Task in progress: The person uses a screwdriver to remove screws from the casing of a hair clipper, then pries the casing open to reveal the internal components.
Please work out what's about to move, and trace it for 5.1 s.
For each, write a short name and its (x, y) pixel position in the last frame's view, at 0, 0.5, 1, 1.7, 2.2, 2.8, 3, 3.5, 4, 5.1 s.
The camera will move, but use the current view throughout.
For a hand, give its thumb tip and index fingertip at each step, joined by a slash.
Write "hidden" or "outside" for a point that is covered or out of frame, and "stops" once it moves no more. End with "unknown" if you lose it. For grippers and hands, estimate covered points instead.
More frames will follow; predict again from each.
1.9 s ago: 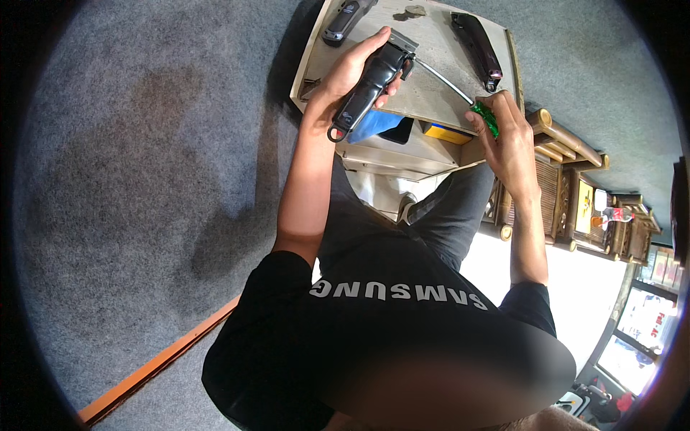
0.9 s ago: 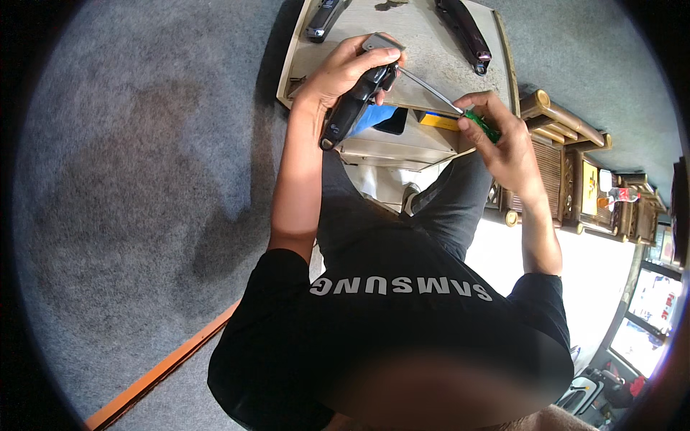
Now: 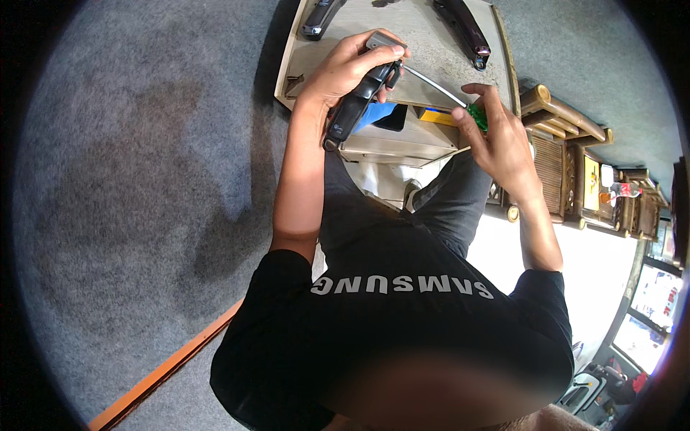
green-handled screwdriver: (455, 99) (454, 96) (454, 94) (455, 94) (454, 94) (453, 94) (453, 92) (452, 86) (402, 50) (412, 50)
left hand: (399, 51)/(406, 55) (398, 48)/(407, 55) (395, 49)/(403, 55) (396, 49)/(404, 56) (397, 49)/(404, 55) (397, 46)/(403, 54) (394, 44)/(400, 51) (390, 38)/(398, 51) (383, 36)/(395, 49) (382, 36)/(393, 47)
right hand: (459, 111)/(474, 106) (458, 114)/(476, 100) (462, 110)/(479, 103) (461, 106)/(477, 102) (456, 108)/(478, 103) (458, 108)/(478, 106) (459, 111)/(478, 104) (459, 100)/(480, 94) (391, 69)/(404, 61) (400, 70)/(406, 56)

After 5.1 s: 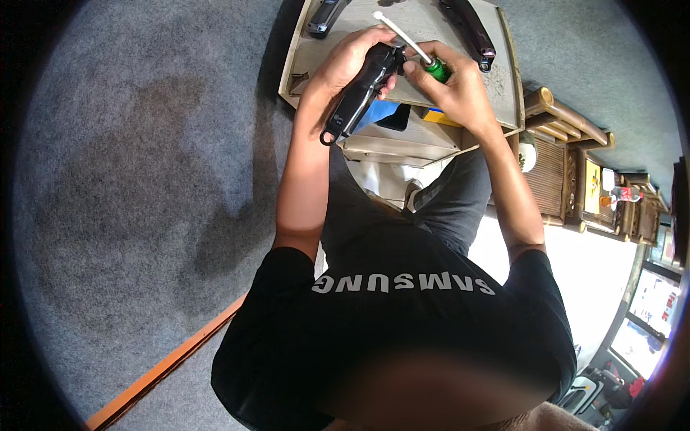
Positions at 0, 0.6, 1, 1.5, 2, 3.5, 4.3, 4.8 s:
black hair clipper: (365, 87) (372, 89) (376, 88) (374, 87) (375, 88) (387, 92) stops
green-handled screwdriver: (417, 50) (421, 40) (421, 34) (424, 37) (426, 37) stops
left hand: (388, 35)/(398, 46) (393, 39)/(401, 51) (389, 47)/(400, 55) (388, 45)/(399, 53) (389, 46)/(396, 51) (391, 47)/(408, 47) (392, 57)/(410, 37) (397, 58)/(412, 37)
right hand: (405, 70)/(411, 56) (410, 64)/(418, 61) (410, 64)/(419, 63) (412, 62)/(420, 59) (414, 63)/(420, 63) (420, 59)/(421, 58) stops

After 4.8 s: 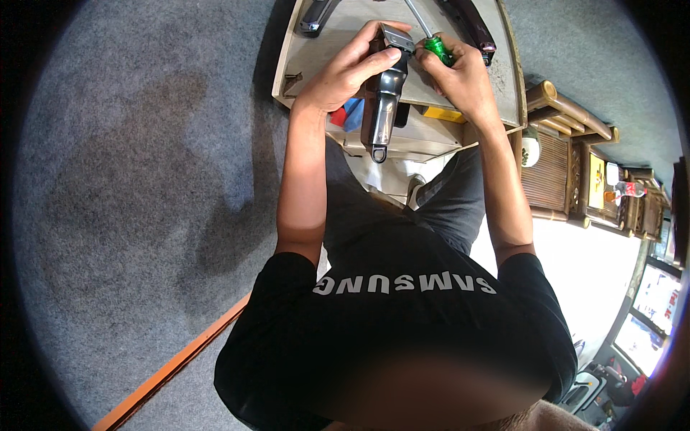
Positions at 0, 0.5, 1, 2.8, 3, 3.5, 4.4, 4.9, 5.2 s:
black hair clipper: (386, 93) (388, 93) (388, 95) (380, 93) (379, 93) (364, 92) stops
left hand: (393, 55)/(408, 33) (404, 70)/(408, 31) (410, 78)/(409, 30) (404, 59)/(409, 35) (407, 64)/(411, 39) (387, 59)/(394, 30) (393, 59)/(389, 26) (395, 58)/(387, 31) (396, 58)/(385, 31)

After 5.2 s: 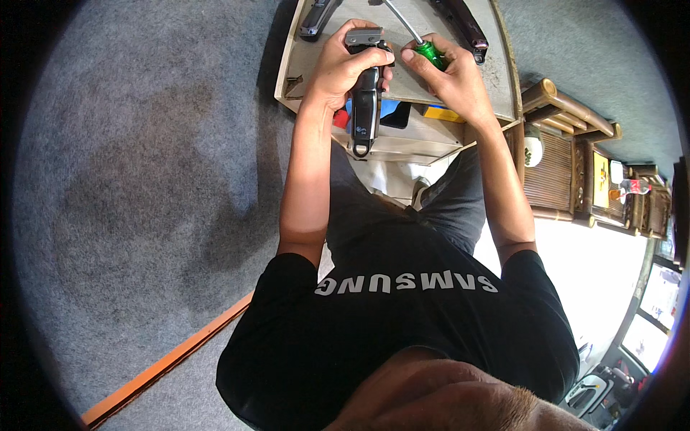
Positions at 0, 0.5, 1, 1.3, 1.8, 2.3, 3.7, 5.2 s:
green-handled screwdriver: (413, 32) (453, 57) (454, 65) (455, 67) (457, 68) (458, 69) (458, 69) (393, 51)
left hand: (391, 58)/(380, 33) (391, 60)/(382, 36) (393, 60)/(386, 36) (392, 61)/(386, 37) (397, 66)/(392, 41) (395, 65)/(391, 41) (396, 66)/(393, 42) (385, 54)/(380, 42)
right hand: (405, 59)/(413, 60) (467, 66)/(465, 58) (459, 75)/(463, 67) (462, 85)/(465, 71) (468, 75)/(467, 66) (468, 80)/(473, 67) (472, 84)/(483, 67) (388, 78)/(402, 74)

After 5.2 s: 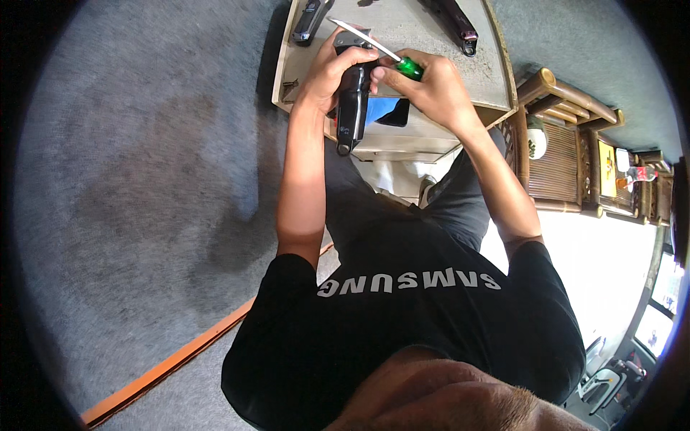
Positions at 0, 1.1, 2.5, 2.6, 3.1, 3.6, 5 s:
black hair clipper: (353, 92) (382, 82) (369, 86) (359, 85) (347, 88) (347, 93) (340, 92)
green-handled screwdriver: (383, 50) (402, 26) (395, 31) (397, 30) (437, 54) (433, 65) (435, 64)
left hand: (375, 53)/(369, 41) (378, 49)/(347, 30) (382, 58)/(371, 22) (371, 55)/(362, 21) (359, 61)/(356, 24) (363, 67)/(362, 31) (365, 64)/(375, 46)
right hand: (379, 76)/(394, 71) (395, 55)/(399, 61) (393, 64)/(397, 75) (392, 62)/(397, 66) (448, 70)/(446, 57) (449, 77)/(442, 67) (447, 79)/(439, 64)

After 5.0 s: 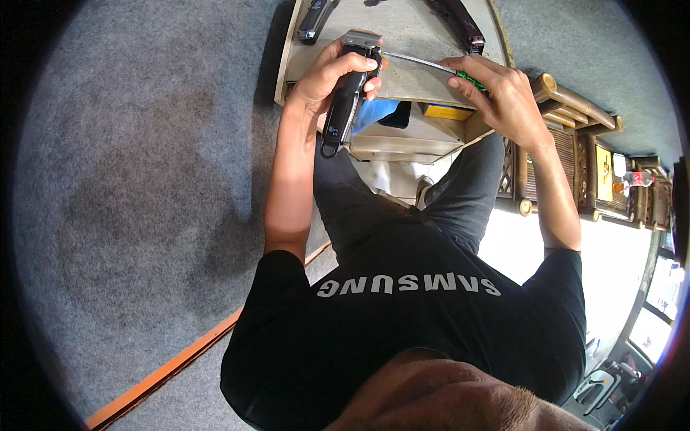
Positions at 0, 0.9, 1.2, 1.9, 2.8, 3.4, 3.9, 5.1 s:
black hair clipper: (346, 93) (356, 90) (357, 94) (350, 92) (378, 70) (345, 89) (345, 73) (340, 69)
green-handled screwdriver: (443, 68) (455, 66) (460, 77) (451, 78) (463, 95) (453, 75) (449, 66) (444, 58)
left hand: (373, 65)/(383, 47) (381, 62)/(384, 47) (391, 60)/(381, 41) (393, 63)/(375, 41) (400, 75)/(391, 51) (398, 64)/(379, 41) (396, 36)/(394, 49) (385, 27)/(389, 48)
right hand: (454, 83)/(447, 67) (464, 78)/(463, 63) (468, 91)/(457, 68) (457, 95)/(446, 74) (470, 95)/(452, 87) (464, 85)/(463, 57) (462, 79)/(449, 44) (451, 70)/(446, 31)

